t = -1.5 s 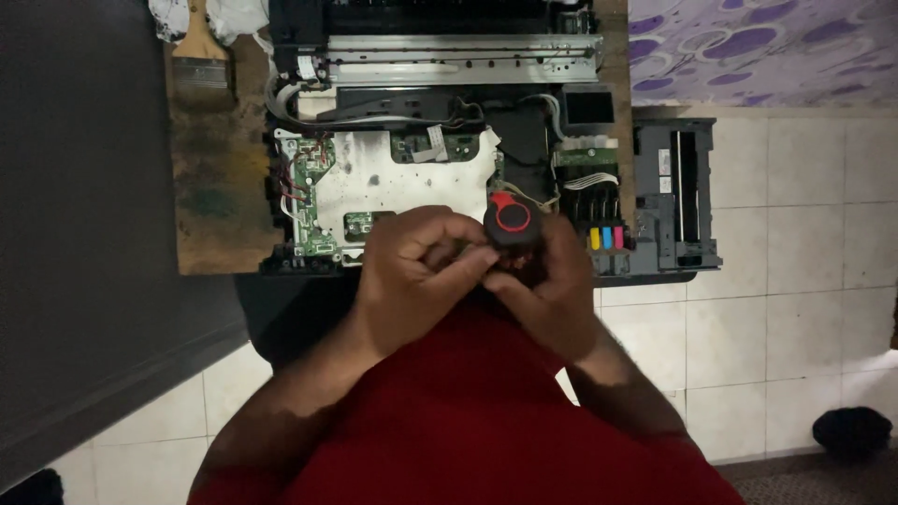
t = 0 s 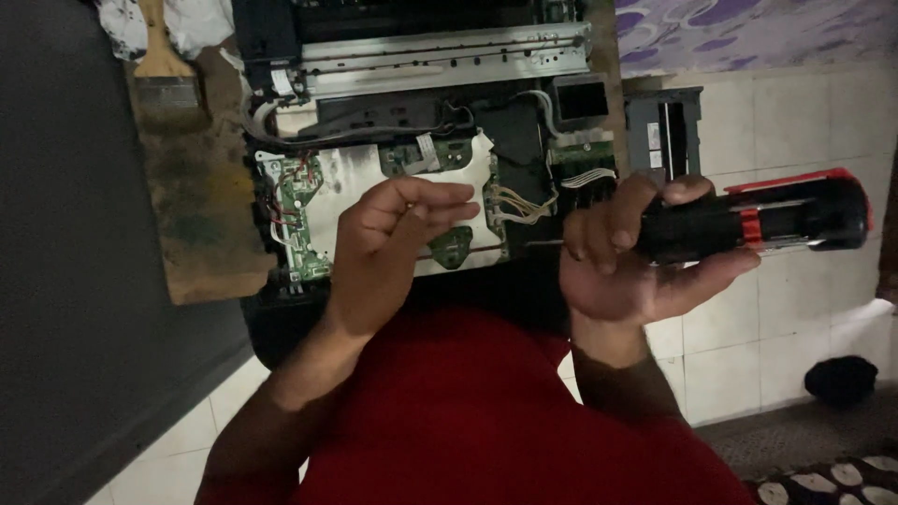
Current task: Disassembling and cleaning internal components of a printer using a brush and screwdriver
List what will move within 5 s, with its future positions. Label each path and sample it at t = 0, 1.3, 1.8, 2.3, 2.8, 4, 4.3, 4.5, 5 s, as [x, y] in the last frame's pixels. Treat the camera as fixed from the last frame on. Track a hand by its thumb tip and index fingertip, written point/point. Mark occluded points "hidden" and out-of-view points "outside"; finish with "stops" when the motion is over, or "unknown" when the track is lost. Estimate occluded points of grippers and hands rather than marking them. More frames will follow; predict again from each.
black and red multi-bit screwdriver: [709, 227] [580, 181] [666, 246] [661, 236] [646, 235] [573, 260] [548, 252] [564, 241] [586, 235]
left hand: [429, 201]/[458, 196] [443, 232]/[435, 145] [505, 244]/[519, 178] [519, 270]/[534, 194] [515, 266]/[525, 184] [492, 272]/[505, 185] [495, 250]/[512, 219] [502, 267]/[508, 255] [527, 256]/[534, 229]
right hand: [749, 261]/[671, 204] [612, 224]/[533, 164] [685, 297]/[608, 226] [683, 271]/[610, 220] [673, 254]/[595, 220] [572, 305]/[516, 245] [507, 305]/[513, 223] [511, 297]/[522, 216] [561, 293]/[617, 175]

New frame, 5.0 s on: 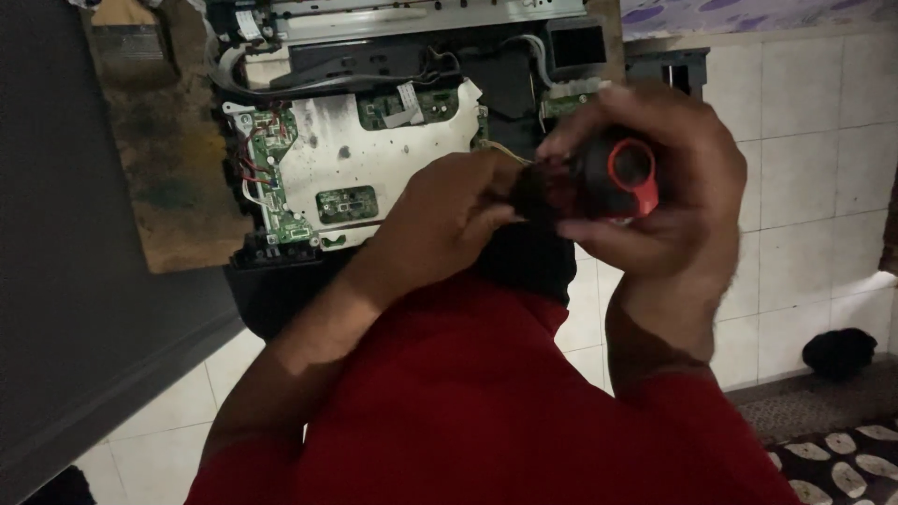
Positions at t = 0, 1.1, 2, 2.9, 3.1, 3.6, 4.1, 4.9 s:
black and red multi-bit screwdriver: [578, 184] [574, 182] [563, 163] [581, 172] [572, 156] [572, 155] [596, 154] [585, 159]
left hand: [517, 213]/[525, 184] [532, 220]/[537, 183] [513, 199]/[511, 192] [524, 219]/[510, 196] [520, 196]/[511, 203] [524, 200]/[505, 201] [535, 209]/[517, 195] [520, 198]/[503, 207]
right hand: [549, 243]/[610, 100] [517, 247]/[572, 88] [536, 225]/[573, 81] [516, 252]/[613, 30] [552, 215]/[621, 7] [518, 234]/outside [510, 221]/[568, 109] [511, 225]/[539, 145]

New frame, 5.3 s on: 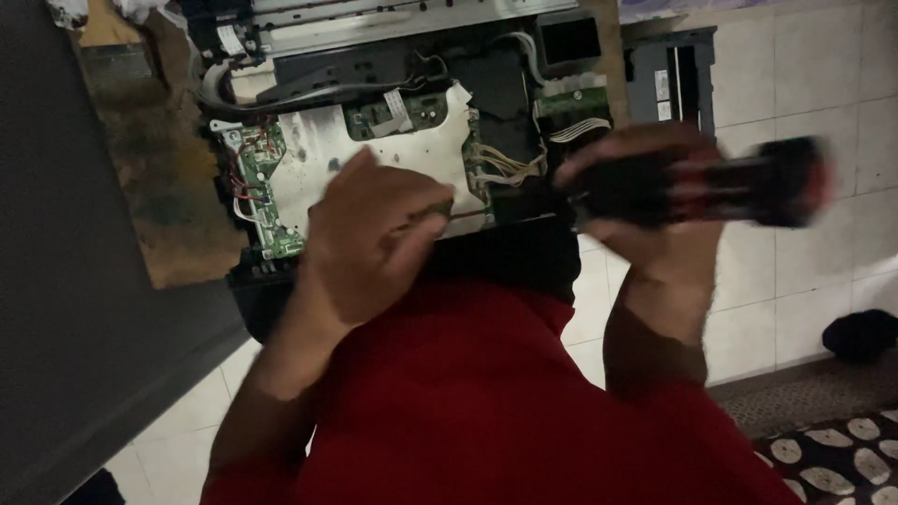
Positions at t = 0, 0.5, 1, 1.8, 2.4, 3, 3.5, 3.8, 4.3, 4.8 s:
black and red multi-bit screwdriver: [666, 189] [633, 128] [659, 135] [656, 128] [641, 111] [641, 123] [642, 121] [624, 127] [620, 124] [641, 122]
left hand: [445, 215]/[454, 195] [495, 188]/[490, 112] [495, 194]/[486, 114] [491, 188]/[492, 109] [493, 134]/[477, 62] [482, 126]/[464, 67] [479, 130]/[466, 68] [479, 130]/[460, 83] [480, 130]/[472, 81] [485, 121]/[476, 75]
right hand: [583, 221]/[609, 151] [561, 132]/[613, 78] [584, 145]/[637, 87] [584, 137]/[636, 83] [566, 127]/[615, 59] [562, 138]/[624, 63] [560, 142]/[624, 61] [554, 147]/[599, 73] [550, 140]/[602, 64] [566, 131]/[622, 64]

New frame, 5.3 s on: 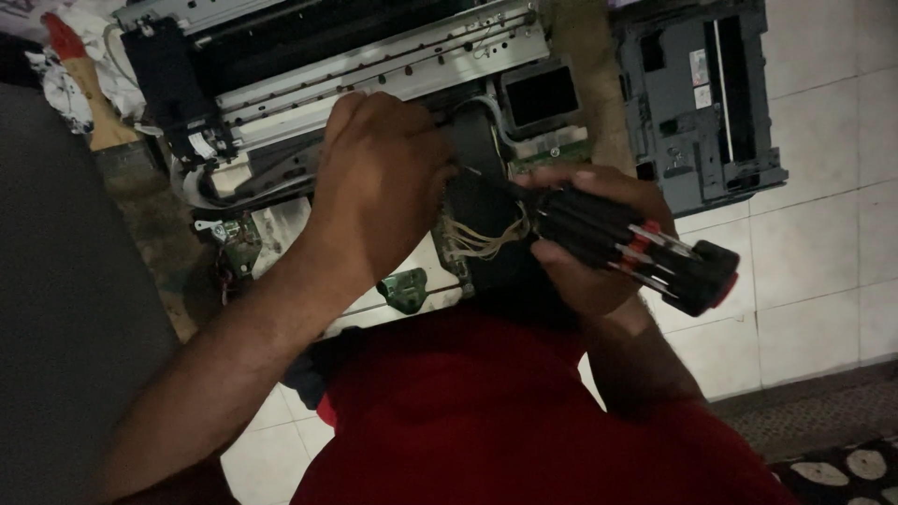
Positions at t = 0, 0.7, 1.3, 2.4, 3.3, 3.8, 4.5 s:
black and red multi-bit screwdriver: [610, 236] [584, 254] [354, 428] [358, 382] [281, 335] [254, 353] [218, 361]
left hand: [446, 165]/[450, 172] [218, 295]/[198, 286] [267, 333]/[260, 338] [279, 327]/[266, 331] [268, 362]/[262, 312] [243, 374]/[245, 335] [155, 440]/[222, 373]
right hand: [534, 248]/[585, 182] [545, 272]/[591, 203] [330, 434]/[305, 371] [266, 425]/[248, 371] [217, 417]/[185, 366] [209, 422]/[181, 376] [193, 406]/[197, 358]

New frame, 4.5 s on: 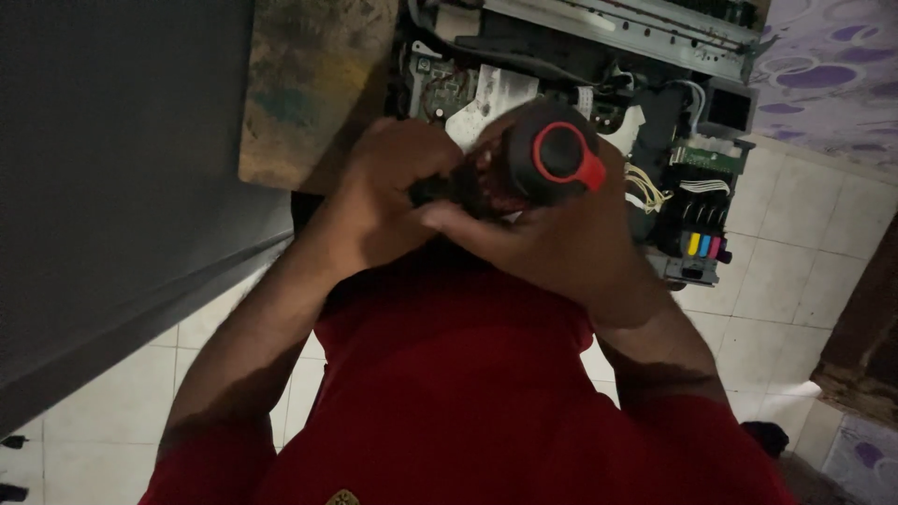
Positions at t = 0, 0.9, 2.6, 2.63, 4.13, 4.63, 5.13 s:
black and red multi-bit screwdriver: [512, 168] [512, 204] [521, 134] [519, 134] [504, 195] [506, 220] [495, 209]
left hand: [446, 211]/[440, 196] [459, 202]/[433, 193] [471, 194]/[461, 203] [469, 193]/[461, 201] [476, 193]/[449, 212] [474, 209]/[486, 190] [465, 199]/[479, 194]
right hand: [425, 210]/[477, 158] [483, 243]/[472, 149] [504, 172]/[505, 97] [504, 170]/[499, 106] [485, 240]/[477, 155] [499, 251]/[456, 182] [459, 250]/[461, 169]

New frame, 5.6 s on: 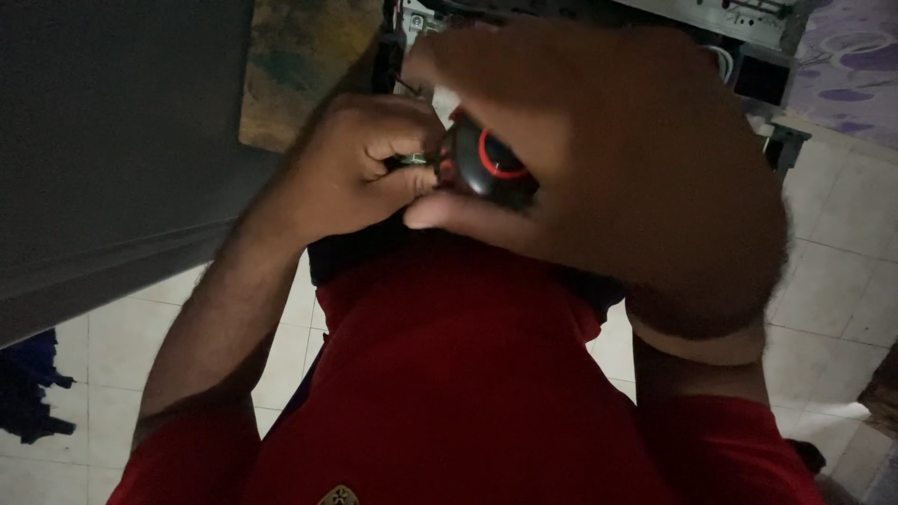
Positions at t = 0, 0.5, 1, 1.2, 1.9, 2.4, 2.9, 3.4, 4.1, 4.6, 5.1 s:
black and red multi-bit screwdriver: [477, 159] [467, 112] [463, 127] [463, 139] [471, 149] [484, 149] [510, 153] [850, 154] [866, 113] [887, 126] outside
left hand: [454, 168]/[452, 175] [452, 169]/[442, 165] [428, 167]/[401, 179] [445, 169]/[417, 189] [450, 170]/[434, 174] [446, 173]/[443, 172] [439, 168]/[436, 145] [317, 56]/[329, 44] [357, 34]/[365, 27] [340, 35]/[341, 25] outside
right hand: [405, 222]/[406, 92] [393, 170]/[427, 8] [398, 186]/[420, 46] [420, 173]/[405, 68] [390, 186]/[429, 57] [403, 222]/[444, 50] [447, 208]/[465, 117] [827, 143]/[864, 109] [795, 111]/[879, 68] [817, 128]/outside [850, 161]/outside

